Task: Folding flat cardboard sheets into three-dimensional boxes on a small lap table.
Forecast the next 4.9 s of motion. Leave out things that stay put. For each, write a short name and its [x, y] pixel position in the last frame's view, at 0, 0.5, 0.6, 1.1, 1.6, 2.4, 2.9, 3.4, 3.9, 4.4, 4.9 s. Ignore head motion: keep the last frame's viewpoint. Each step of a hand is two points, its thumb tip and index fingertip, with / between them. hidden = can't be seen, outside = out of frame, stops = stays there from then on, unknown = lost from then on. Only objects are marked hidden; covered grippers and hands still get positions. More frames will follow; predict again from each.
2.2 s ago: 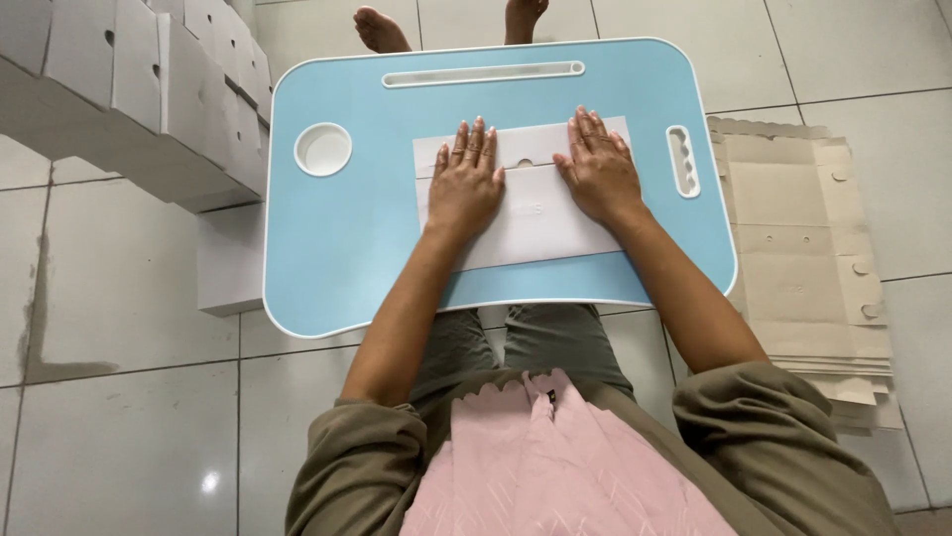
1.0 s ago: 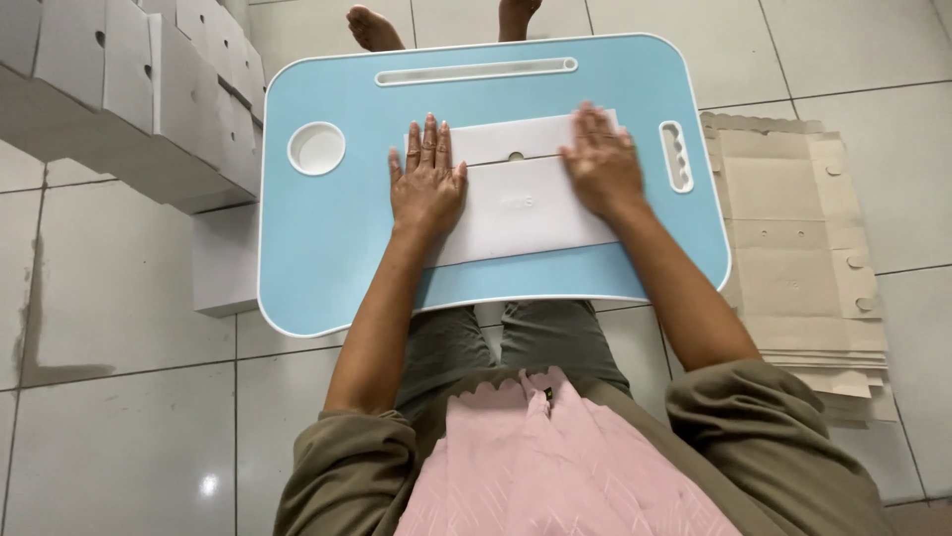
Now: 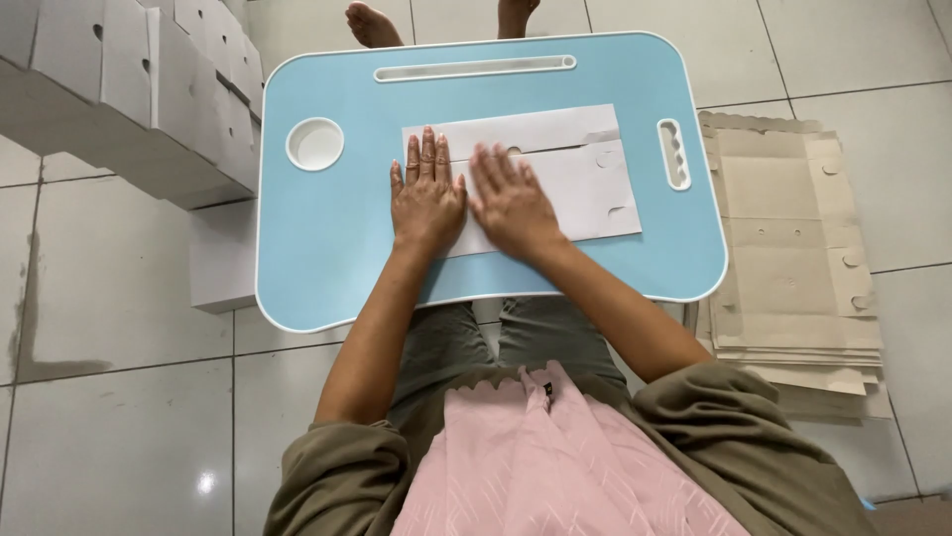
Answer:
white and tan cardboard box blank: [519, 180] [518, 180] [518, 179] [521, 179] [517, 182] [509, 184] [517, 163] [526, 187] [534, 176] [528, 186] [525, 203]
left hand: [460, 178]/[441, 140] [457, 177]/[440, 139] [457, 176]/[440, 138] [457, 177]/[442, 138] [538, 193]/[530, 150] [438, 176]/[425, 138] [445, 153]/[436, 116] [462, 289]/[462, 290] [465, 286]/[453, 248] [448, 304]/[439, 263] [437, 307]/[441, 320]
right hand: [475, 198]/[476, 158] [585, 210]/[593, 168] [559, 217]/[564, 176] [504, 172]/[509, 130] [547, 149]/[562, 113] [522, 175]/[530, 153] [531, 127]/[548, 126] [567, 290]/[557, 279] [563, 272]/[559, 242] [624, 278]/[635, 227] [642, 278]/[643, 281]

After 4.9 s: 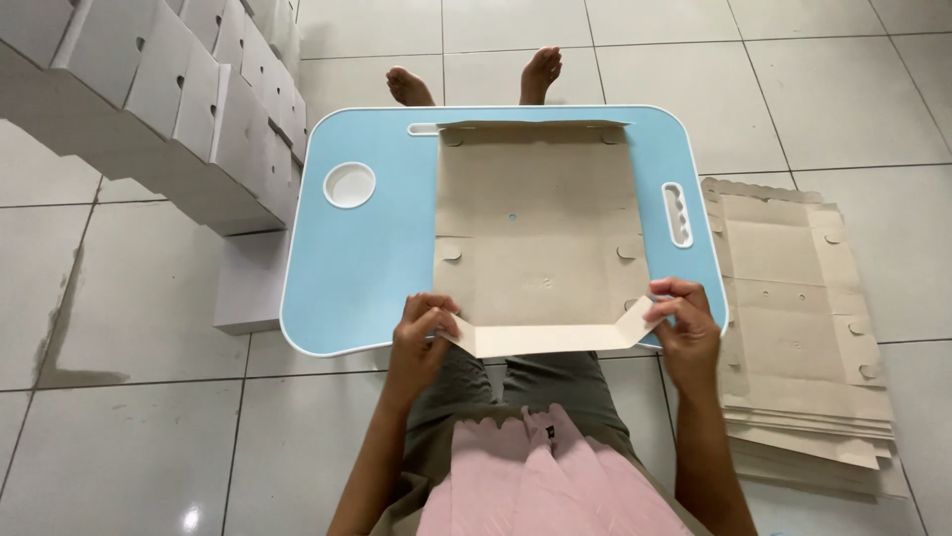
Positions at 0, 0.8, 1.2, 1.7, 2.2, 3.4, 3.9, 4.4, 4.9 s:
white and tan cardboard box blank: [537, 235] [529, 224] [522, 213] [505, 208] [503, 211] [523, 213] [522, 217] [519, 223] [520, 224]
left hand: [453, 325]/[456, 336] [530, 359]/[553, 320] [520, 337]/[561, 311] [524, 343]/[561, 311] [518, 331]/[537, 298] [546, 240]/[548, 204] [554, 257]/[551, 216] [481, 188]/[470, 156] [442, 152]/[442, 115]
right hand: [642, 310]/[643, 312] [564, 352]/[555, 336] [644, 268]/[648, 241] [587, 220]/[600, 185] [528, 228]/[543, 196] [600, 178]/[596, 158] [564, 147]/[552, 136] [549, 140]/[545, 121] [548, 140]/[544, 121]

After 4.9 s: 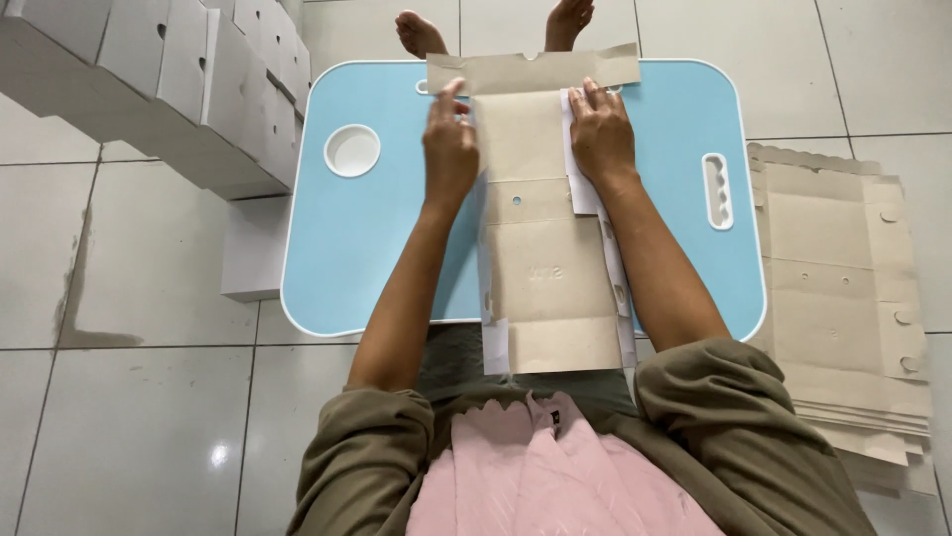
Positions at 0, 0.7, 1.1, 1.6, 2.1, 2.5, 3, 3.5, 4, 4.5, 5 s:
white and tan cardboard box blank: [543, 208] [546, 214] [543, 211] [547, 221] [553, 207] [551, 207] [538, 186] [539, 183] [534, 180] [538, 190] [524, 192]
left hand: [459, 127]/[460, 83] [485, 139]/[468, 97] [501, 125]/[486, 86] [507, 131]/[491, 95] [513, 122]/[493, 86] [489, 116]/[479, 78] [480, 191]/[489, 161] [528, 318]/[506, 262] [525, 340]/[501, 268] [516, 343]/[505, 312] [494, 316]/[493, 297]
right hand: [579, 112]/[576, 89] [575, 112]/[627, 54] [553, 108]/[577, 66] [551, 96]/[570, 72] [614, 151]/[591, 135] [597, 212]/[602, 174] [582, 187]/[594, 154] [583, 184]/[595, 153] [596, 322]/[607, 277] [595, 339]/[606, 305] [599, 331]/[604, 301]

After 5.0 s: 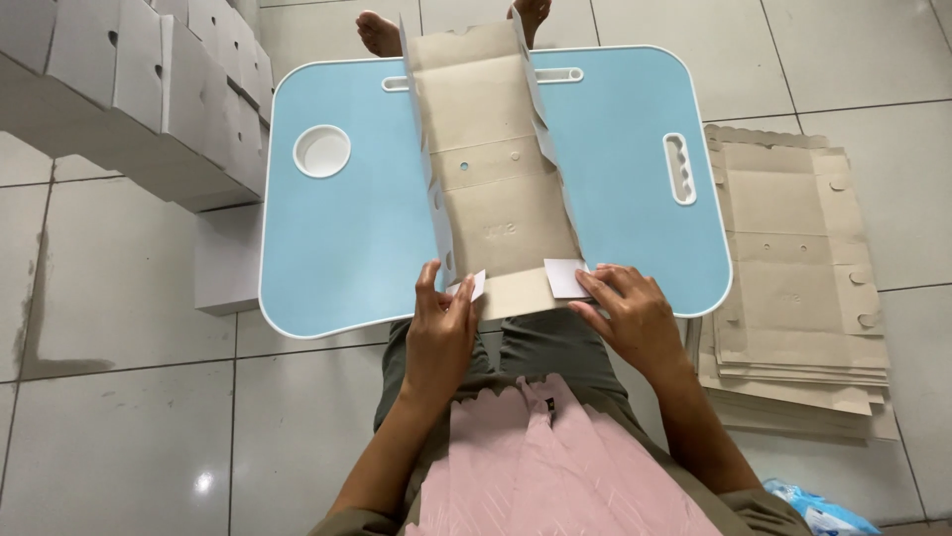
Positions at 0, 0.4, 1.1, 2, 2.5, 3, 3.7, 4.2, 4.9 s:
white and tan cardboard box blank: [491, 171] [491, 176] [499, 181] [479, 170] [481, 171] [501, 171] [543, 165] stops
left hand: [470, 293]/[467, 275] [447, 285]/[444, 268] [460, 278]/[461, 254] [530, 279]/[532, 251] [539, 280]/[543, 258] [469, 247]/[482, 221] [494, 261]/[487, 227] [513, 261]/[495, 224] [527, 266]/[493, 222]
right hand: [573, 303]/[576, 274] [574, 281]/[575, 277] [569, 270]/[578, 256] [566, 261]/[569, 245] [553, 258]/[568, 234] [590, 240]/[583, 239] [525, 297]/[523, 275] [559, 275]/[552, 255] [545, 280]/[539, 260]

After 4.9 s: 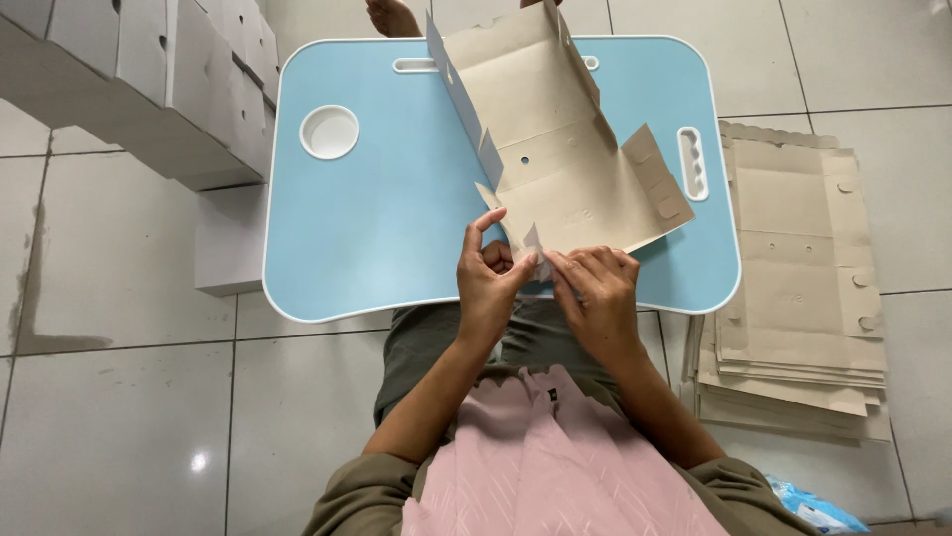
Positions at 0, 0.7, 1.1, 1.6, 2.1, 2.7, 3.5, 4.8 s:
white and tan cardboard box blank: [552, 153] [555, 152] [543, 148] [537, 141] [522, 130] [510, 121] stops
left hand: [531, 257]/[498, 211] [517, 250]/[481, 220] [507, 243]/[485, 220] [578, 86]/[561, 98] [574, 111]/[575, 105] [561, 135]/[567, 125] [577, 142]/[574, 126] [567, 154]/[580, 133]
right hand: [551, 271]/[545, 251] [548, 267]/[540, 251] [518, 278]/[510, 266] [640, 144]/[644, 158] [611, 132]/[617, 156] [593, 123]/[597, 139] [587, 126]/[591, 138] [587, 118]/[591, 114]

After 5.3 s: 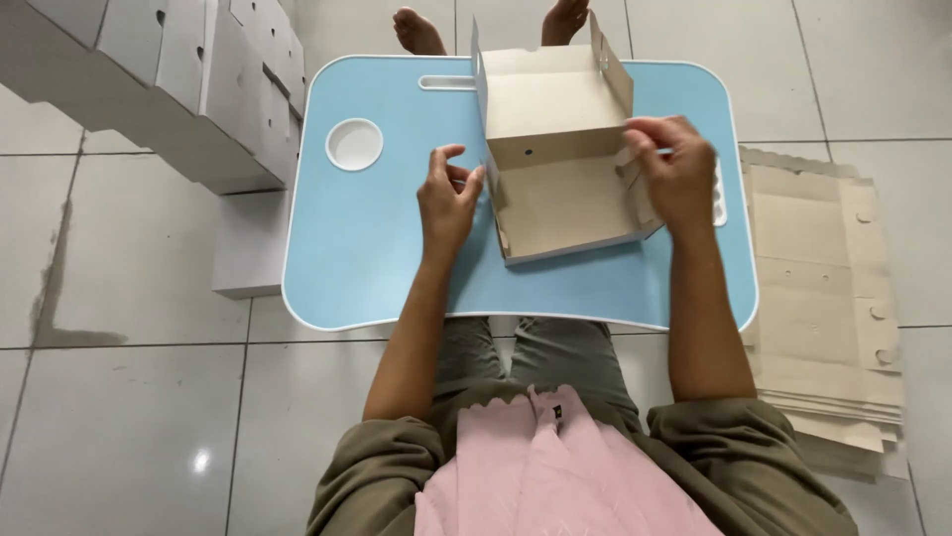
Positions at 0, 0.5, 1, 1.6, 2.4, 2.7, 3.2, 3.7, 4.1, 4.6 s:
white and tan cardboard box blank: [562, 149] [564, 150] [571, 154] [571, 154] [572, 157] [578, 155] [570, 159] [564, 165] [560, 165] [576, 132]
left hand: [481, 172]/[462, 150] [485, 182]/[476, 154] [498, 184]/[490, 161] [507, 182]/[488, 168] [507, 184]/[492, 169] [496, 176]/[478, 170] [504, 169]/[484, 164] [480, 103]/[469, 116] [509, 105]/[502, 99] [490, 100]/[472, 69]
right hand: [624, 141]/[624, 129] [512, 180]/[513, 184] [518, 196]/[512, 167] [520, 198]/[510, 171] [519, 202]/[508, 176] [526, 193]/[516, 172] [514, 218]/[500, 195] [665, 91]/[647, 78] [636, 107]/[617, 101] [617, 119]/[678, 88]

